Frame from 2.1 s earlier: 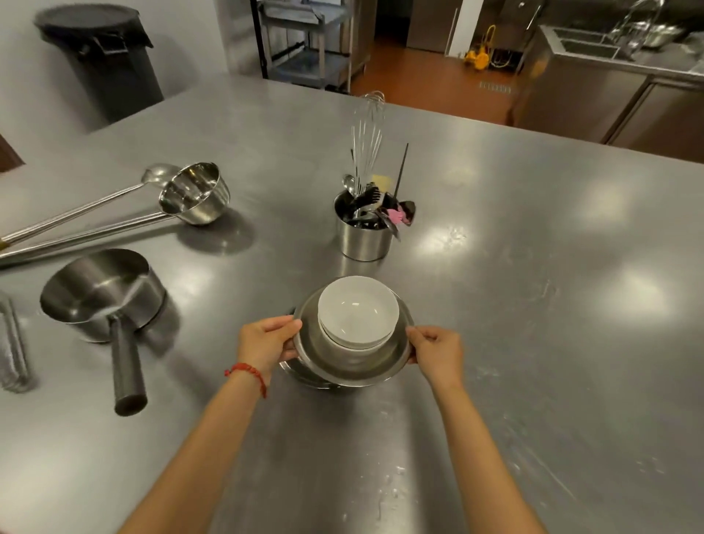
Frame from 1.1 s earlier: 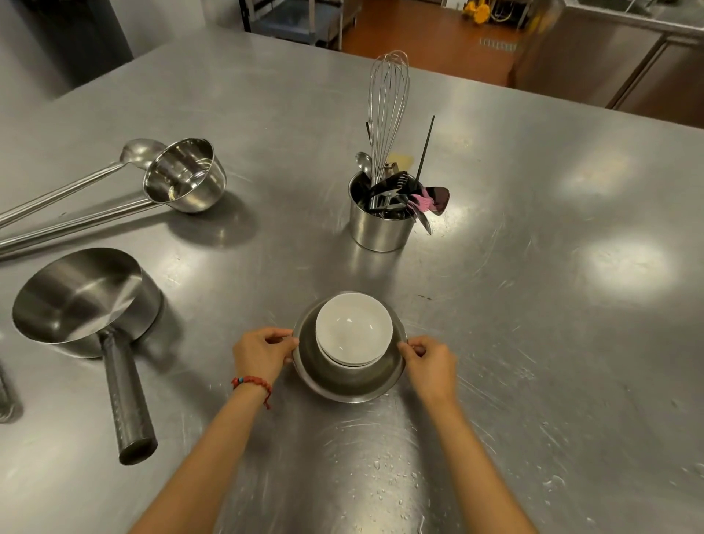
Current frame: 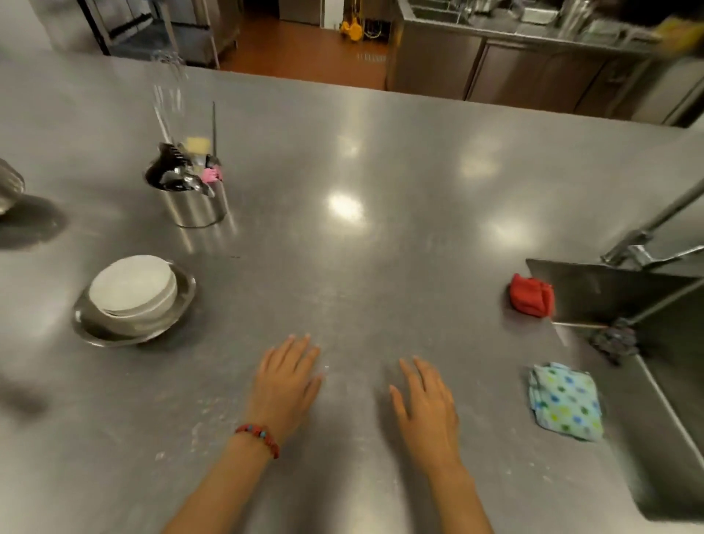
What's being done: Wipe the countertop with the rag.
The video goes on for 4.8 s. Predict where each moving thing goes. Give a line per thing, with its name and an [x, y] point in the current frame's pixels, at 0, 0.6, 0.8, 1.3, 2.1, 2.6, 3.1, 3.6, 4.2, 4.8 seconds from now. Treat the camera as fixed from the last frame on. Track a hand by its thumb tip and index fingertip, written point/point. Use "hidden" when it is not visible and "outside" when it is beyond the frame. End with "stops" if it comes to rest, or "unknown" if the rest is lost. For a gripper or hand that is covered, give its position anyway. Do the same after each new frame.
polka-dot rag: [565, 401] [565, 401] [557, 398] [549, 392] [437, 415] [441, 379] [438, 309] [444, 324] [463, 302] [421, 303]
left hand: [325, 366]/[313, 366] [507, 407]/[486, 399] [524, 384]/[493, 390] [500, 378]/[470, 389] [367, 402]/[347, 417] [363, 406]/[344, 423] [369, 403]/[347, 405] [370, 398]/[360, 369] [371, 400]/[355, 390] [346, 381]/[327, 390]
right hand: [401, 372]/[402, 381] [582, 410]/[592, 399] [577, 392]/[597, 390] [552, 377]/[562, 382] [419, 414]/[429, 382] [420, 381]/[422, 355] [421, 309]/[423, 294] [429, 325]/[429, 308] [451, 300]/[452, 285] [404, 306]/[404, 290]

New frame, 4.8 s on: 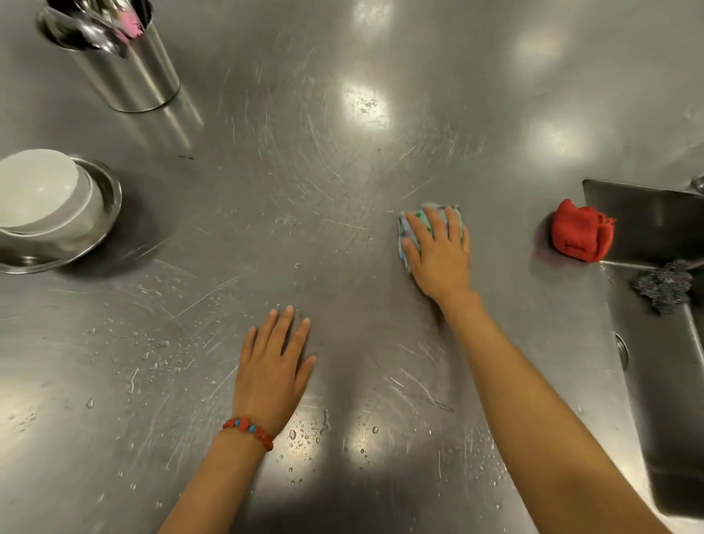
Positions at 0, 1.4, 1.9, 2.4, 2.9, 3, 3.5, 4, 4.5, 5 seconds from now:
polka-dot rag: [430, 236] [287, 279] [258, 244] [230, 206] [198, 178] [182, 205] [151, 282] [136, 343] [98, 346] [77, 317]
left hand: [314, 338]/[298, 338] [231, 372]/[218, 356] [233, 390]/[220, 350] [148, 352]/[156, 356] [148, 353]/[159, 360] [147, 353]/[160, 363] [99, 377]/[113, 380] [36, 453]/[52, 442] outside outside
right hand: [407, 239]/[410, 217] [264, 299]/[253, 274] [233, 261]/[221, 236] [202, 219]/[195, 195] [170, 187]/[165, 166] [156, 222]/[147, 198] [124, 310]/[115, 285] [102, 366]/[95, 337] [67, 366]/[69, 330] [37, 325]/[54, 292]

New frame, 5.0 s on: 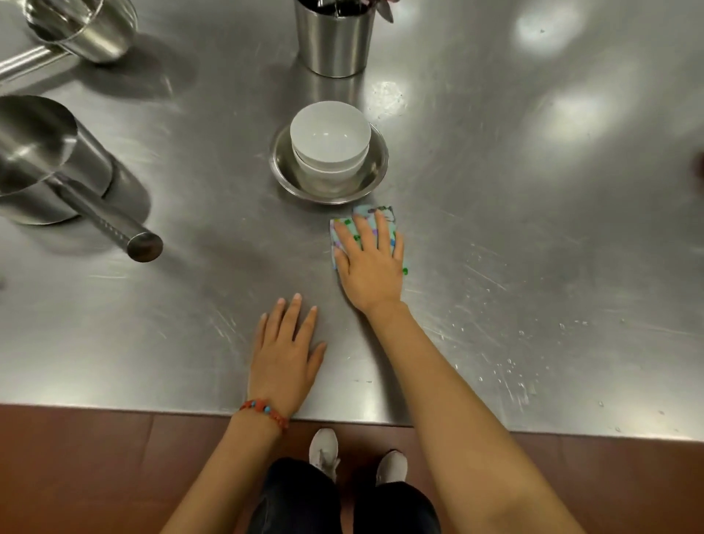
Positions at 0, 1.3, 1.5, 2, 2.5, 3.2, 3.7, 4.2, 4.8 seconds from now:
polka-dot rag: [366, 242] [422, 369] [525, 369] [582, 390] [577, 372] [580, 291] [491, 239] [593, 261] outside
left hand: [320, 350]/[308, 319] [360, 382]/[348, 353] [361, 381]/[348, 352] [463, 398]/[452, 365] [483, 386]/[458, 359] [484, 337]/[450, 314] [471, 339]/[442, 321] [518, 323]/[491, 302] [645, 335]/[616, 312]
right hand: [339, 249]/[339, 224] [400, 378]/[396, 346] [499, 367]/[501, 339] [559, 393]/[552, 363] [563, 379]/[552, 350] [554, 283]/[557, 260] [470, 241]/[463, 221] [572, 259]/[569, 237] [696, 305]/[695, 283]

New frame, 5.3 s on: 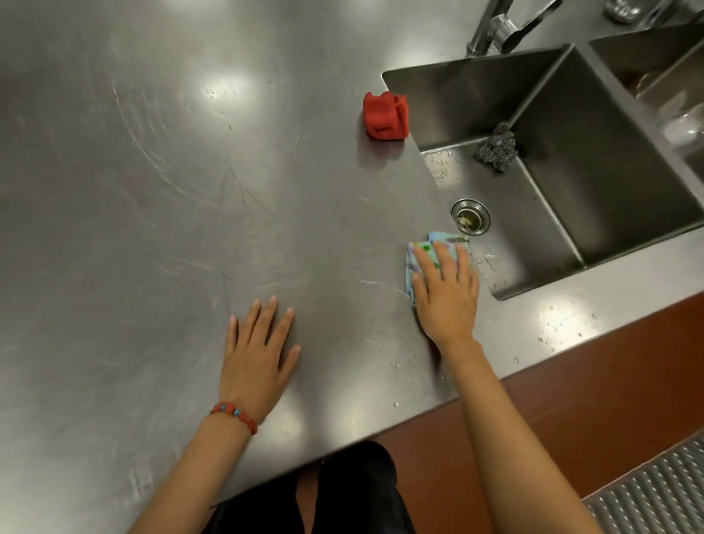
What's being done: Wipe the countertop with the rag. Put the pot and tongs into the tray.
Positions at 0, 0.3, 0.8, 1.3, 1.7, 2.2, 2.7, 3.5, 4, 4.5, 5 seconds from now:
polka-dot rag: [439, 269] [415, 283] [353, 357] [411, 361] [464, 320] [403, 339] [410, 306] [405, 193] [410, 191] [410, 191] hidden
left hand: [300, 331]/[287, 324] [300, 330]/[286, 326] [269, 370]/[262, 342] [280, 393]/[274, 369] [282, 388]/[274, 368] [321, 358]/[303, 339] [332, 329]/[312, 337] [324, 339]/[310, 338] [210, 390]/[202, 368] outside outside
right hand: [419, 272]/[421, 246] [397, 293]/[389, 269] [338, 386]/[329, 354] [397, 385]/[388, 353] [441, 324]/[439, 297] [430, 331]/[448, 308] [416, 291]/[430, 294] [410, 187]/[436, 179] [259, 348]/[265, 307] outside outside

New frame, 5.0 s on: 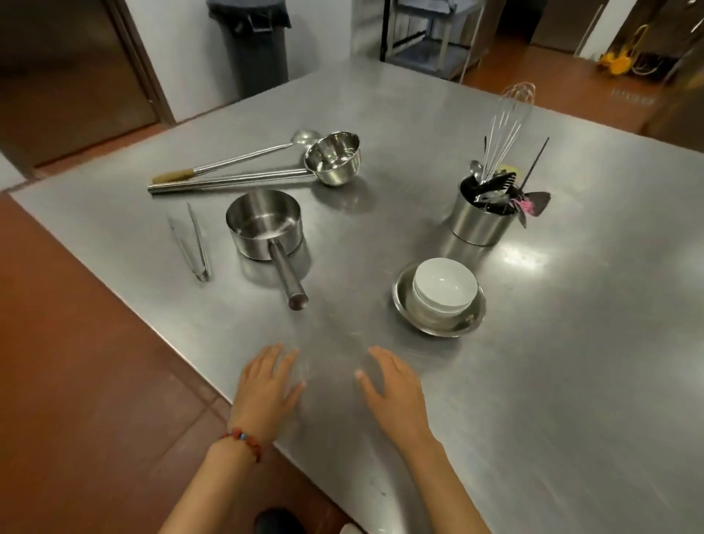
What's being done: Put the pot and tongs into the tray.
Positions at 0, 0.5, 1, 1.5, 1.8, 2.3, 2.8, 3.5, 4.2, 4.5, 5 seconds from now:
steel saucepan: [266, 229] [266, 229] [262, 223] [258, 226] [258, 224] [229, 212] [73, 198] outside outside outside outside
steel tongs: [192, 244] [192, 244] [192, 244] [185, 239] [187, 238] [150, 263] [25, 273] outside outside outside outside
left hand: [302, 384]/[290, 372] [226, 316]/[221, 301] [186, 285]/[185, 266] [207, 248]/[185, 257] [205, 256]/[187, 260] [161, 279]/[160, 281] [36, 287]/[44, 290] outside outside outside outside
right hand: [358, 368]/[369, 342] [311, 278]/[316, 277] [266, 265]/[261, 283] [249, 274]/[243, 292] [252, 276]/[246, 294] [222, 270]/[221, 287] [86, 258]/[91, 273] outside outside outside outside

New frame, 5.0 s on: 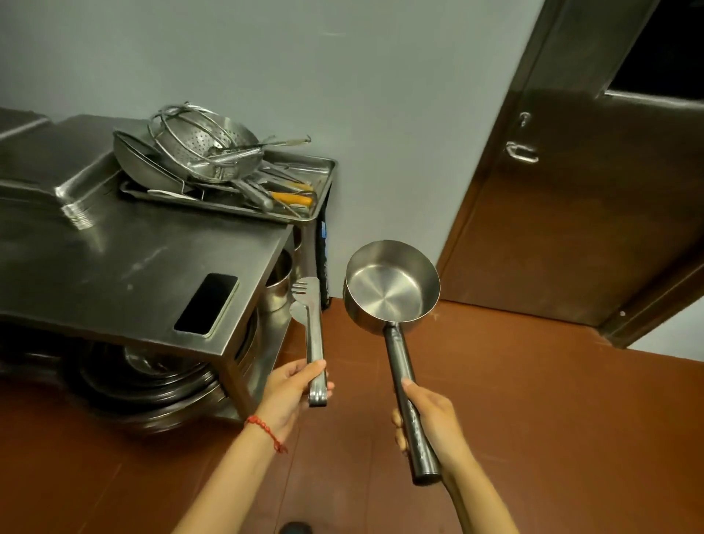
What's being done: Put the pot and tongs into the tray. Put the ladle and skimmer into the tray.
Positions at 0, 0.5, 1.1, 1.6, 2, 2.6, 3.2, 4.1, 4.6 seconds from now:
steel saucepan: [392, 292] [341, 163] [290, 97] [242, 86] [225, 96] [219, 103] [228, 107] hidden hidden
steel tongs: [313, 339] [296, 203] [270, 151] [238, 132] [223, 137] [220, 143] [232, 137] hidden hidden
left hand: [326, 362]/[327, 368] [307, 221]/[307, 225] [281, 169]/[281, 168] [246, 144]/[248, 148] [233, 148]/[236, 152] [235, 154]/[232, 161] [249, 155]/[242, 159] [290, 373]/[262, 401] outside
right hand: [396, 381]/[404, 408] [356, 228]/[359, 242] [315, 147]/[322, 157] [270, 126]/[279, 134] [255, 131]/[260, 141] [252, 140]/[253, 147] [271, 133]/[267, 135] [258, 315]/[222, 322] outside

